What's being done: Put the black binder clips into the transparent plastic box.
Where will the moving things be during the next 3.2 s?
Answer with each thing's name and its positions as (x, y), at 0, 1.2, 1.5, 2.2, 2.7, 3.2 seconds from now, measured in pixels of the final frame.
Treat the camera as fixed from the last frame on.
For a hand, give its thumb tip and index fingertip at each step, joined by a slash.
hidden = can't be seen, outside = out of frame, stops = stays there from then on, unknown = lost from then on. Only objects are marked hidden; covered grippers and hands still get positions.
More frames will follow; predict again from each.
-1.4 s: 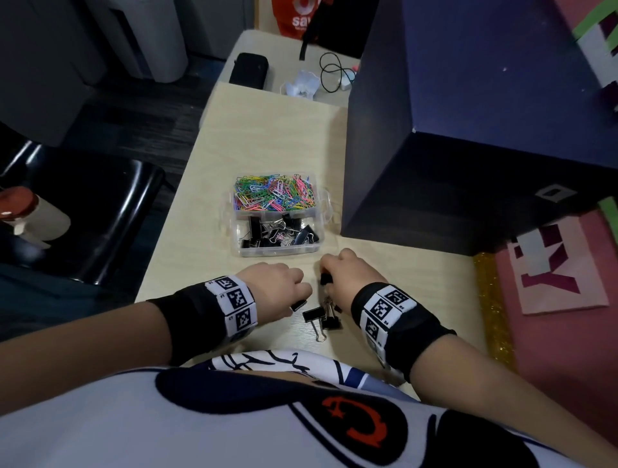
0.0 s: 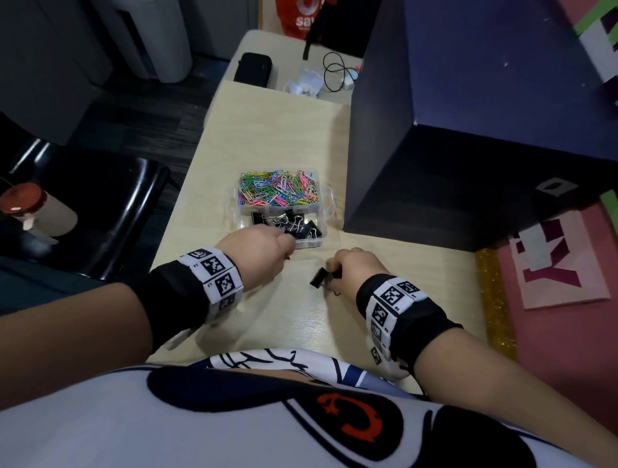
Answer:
transparent plastic box of clips: (280, 208) (280, 208) (280, 208) (287, 221) (295, 234) (301, 272)
left hand: (282, 252)/(287, 247) (293, 275)/(301, 270) (285, 245)/(284, 230) (266, 244)/(255, 208) (256, 203)/(258, 190) (255, 250)/(241, 265)
right hand: (331, 279)/(329, 267) (355, 277)/(349, 270) (325, 253)/(324, 235) (320, 233)/(307, 240) (336, 237)/(345, 251) (349, 255)/(354, 261)

